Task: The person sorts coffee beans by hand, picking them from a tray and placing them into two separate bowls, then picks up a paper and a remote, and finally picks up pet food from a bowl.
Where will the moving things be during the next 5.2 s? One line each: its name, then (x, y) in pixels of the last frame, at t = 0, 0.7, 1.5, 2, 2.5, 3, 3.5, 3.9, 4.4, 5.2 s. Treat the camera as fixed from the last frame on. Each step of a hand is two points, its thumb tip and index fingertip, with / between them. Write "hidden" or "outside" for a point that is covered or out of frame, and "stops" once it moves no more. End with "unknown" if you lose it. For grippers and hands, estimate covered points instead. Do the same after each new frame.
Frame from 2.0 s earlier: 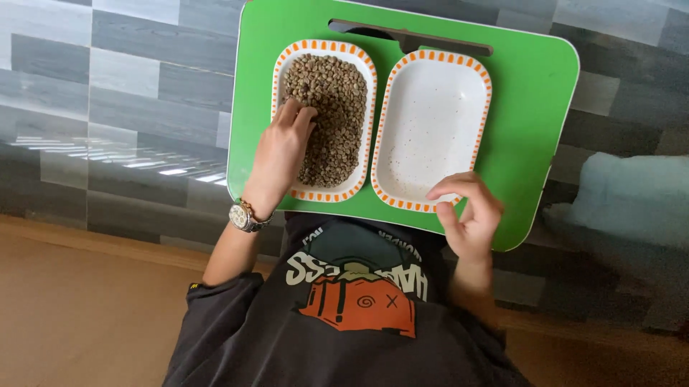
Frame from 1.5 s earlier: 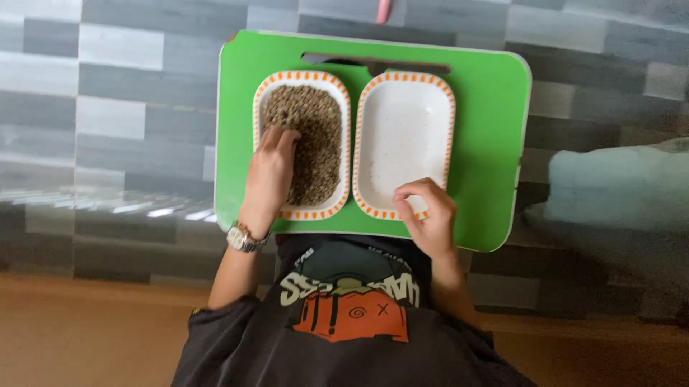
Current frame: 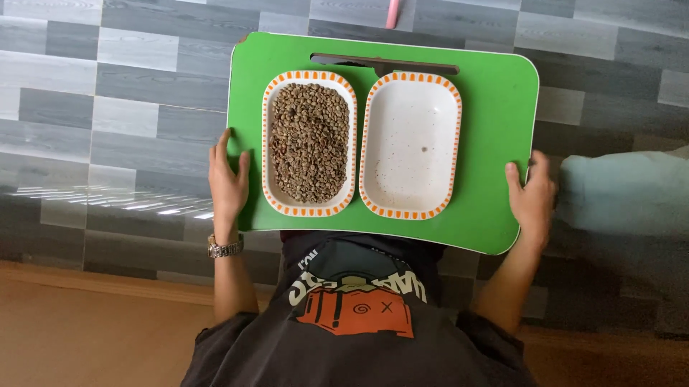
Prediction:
orange-rimmed tray full of coffee beans: (309, 143) (317, 141) (325, 138) stops
left hand: (247, 153)/(230, 130) (273, 141)/(271, 112) (283, 143)/(277, 109) (283, 142)/(278, 108) (306, 139)/(301, 121) (327, 142)/(324, 134) (323, 155)/(316, 142) (323, 159)/(321, 152) (318, 157)/(321, 151) (332, 165)/(340, 164)
right hand: (513, 167)/(531, 158) (468, 166)/(480, 137) (457, 160)/(471, 131) (459, 160)/(472, 131) (463, 156)/(484, 128) (464, 160)/(475, 141) (453, 166)/(455, 153) (444, 170)/(446, 159) (432, 169)/(432, 159) (371, 173)/(366, 164)

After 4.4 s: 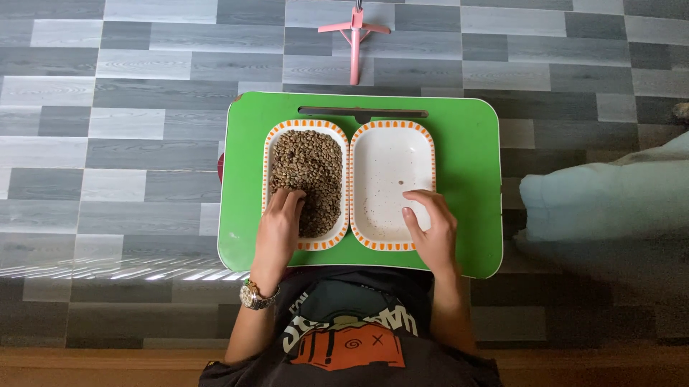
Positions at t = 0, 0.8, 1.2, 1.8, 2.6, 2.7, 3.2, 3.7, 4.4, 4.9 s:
left hand: (303, 203)/(305, 197) (316, 210)/(323, 208) (337, 220)/(342, 217) (343, 222)/(346, 219) (346, 218)/(355, 218) (344, 219)/(353, 217) (346, 219)/(352, 217) (354, 226)/(354, 221) (316, 218)/(299, 210) (308, 213)/(308, 210)
right hand: (407, 206)/(405, 196) (353, 213)/(347, 206) (345, 217)/(342, 216) (344, 218)/(347, 221) (355, 215)/(356, 216) (362, 213)/(363, 211) (374, 211)/(378, 206) (351, 228)/(349, 227) (385, 210)/(388, 208) (371, 217)/(375, 215)

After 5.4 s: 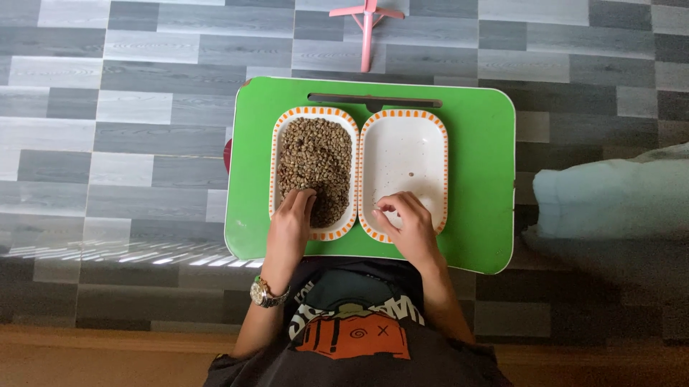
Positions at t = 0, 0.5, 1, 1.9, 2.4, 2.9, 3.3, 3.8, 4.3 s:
left hand: (314, 198)/(316, 198) (312, 199)/(317, 197) (350, 217)/(350, 214) (378, 217)/(377, 215) (380, 213)/(384, 214) (391, 208)/(388, 210) (334, 168)/(327, 155) (320, 161)/(323, 154) (311, 160)/(321, 155)
right hand: (375, 208)/(378, 206) (375, 209)/(377, 209) (358, 215)/(356, 203) (378, 209)/(377, 204) (390, 209)/(395, 200) (406, 200)/(406, 198) (403, 201)/(402, 201) (395, 203)/(395, 200) (395, 203)/(396, 201)

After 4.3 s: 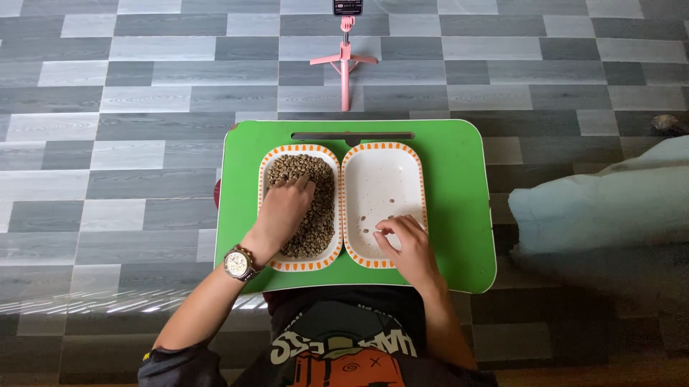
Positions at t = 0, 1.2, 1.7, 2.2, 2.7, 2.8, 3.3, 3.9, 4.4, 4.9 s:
left hand: (296, 195)/(305, 189) (298, 200)/(308, 199) (298, 196)/(305, 197) (296, 197)/(305, 197) (296, 196)/(305, 196) (298, 199)/(308, 199) (353, 232)/(355, 232) (380, 225)/(375, 231) (376, 232)/(372, 237) (334, 239)/(340, 234)
right hand: (377, 231)/(378, 228) (370, 232)/(369, 230) (371, 234)/(370, 232) (371, 235)/(371, 233) (370, 235)/(369, 233) (368, 235)/(367, 232) (365, 233)/(358, 231) (390, 231)/(382, 224) (384, 238)/(385, 229) (382, 228)/(380, 224)

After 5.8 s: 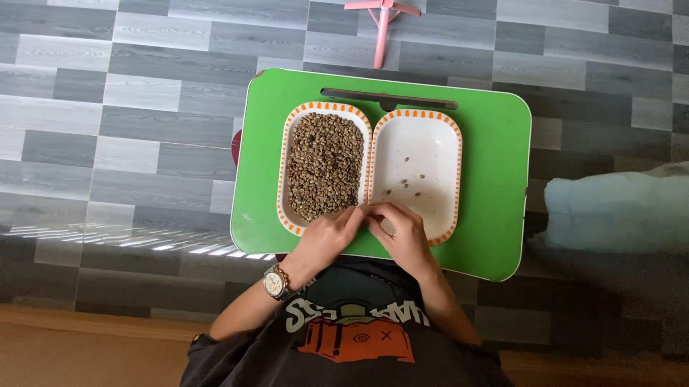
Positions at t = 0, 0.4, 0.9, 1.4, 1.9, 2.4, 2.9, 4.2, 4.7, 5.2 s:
left hand: (354, 214)/(361, 211) (350, 211)/(355, 216) (335, 203)/(334, 205) (310, 159)/(310, 158) (318, 140)/(329, 127) (325, 130)/(328, 133) (329, 143)/(329, 141) (375, 218)/(369, 221) (358, 225)/(356, 225) (343, 215)/(344, 215)
right hand: (365, 214)/(363, 213) (365, 216)/(362, 213) (398, 204)/(399, 204) (403, 207)/(406, 204) (404, 209)/(409, 205) (411, 207)/(413, 205) (406, 209)/(407, 206) (384, 221)/(388, 217) (361, 231)/(367, 225) (371, 225)/(372, 223)

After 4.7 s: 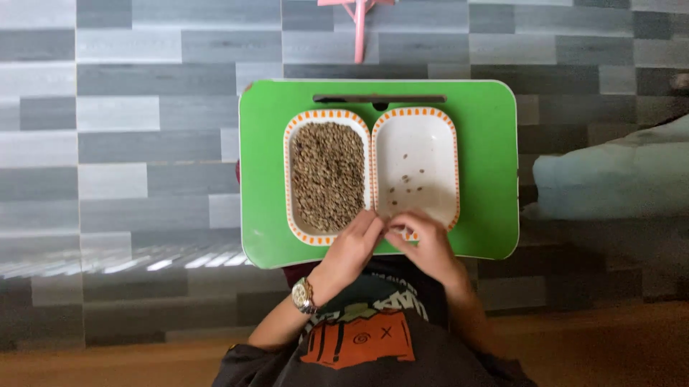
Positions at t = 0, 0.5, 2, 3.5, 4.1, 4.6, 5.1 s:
left hand: (386, 227)/(384, 227) (368, 217)/(369, 217) (342, 154)/(346, 138) (378, 209)/(378, 209) (381, 209)/(381, 208) (380, 209)/(384, 210) (386, 213)/(390, 212)
right hand: (386, 230)/(391, 224) (392, 222)/(394, 220) (406, 205)/(412, 203) (381, 206)/(382, 206) (392, 205)/(389, 202) (395, 203)/(395, 199) (387, 210)/(389, 209)

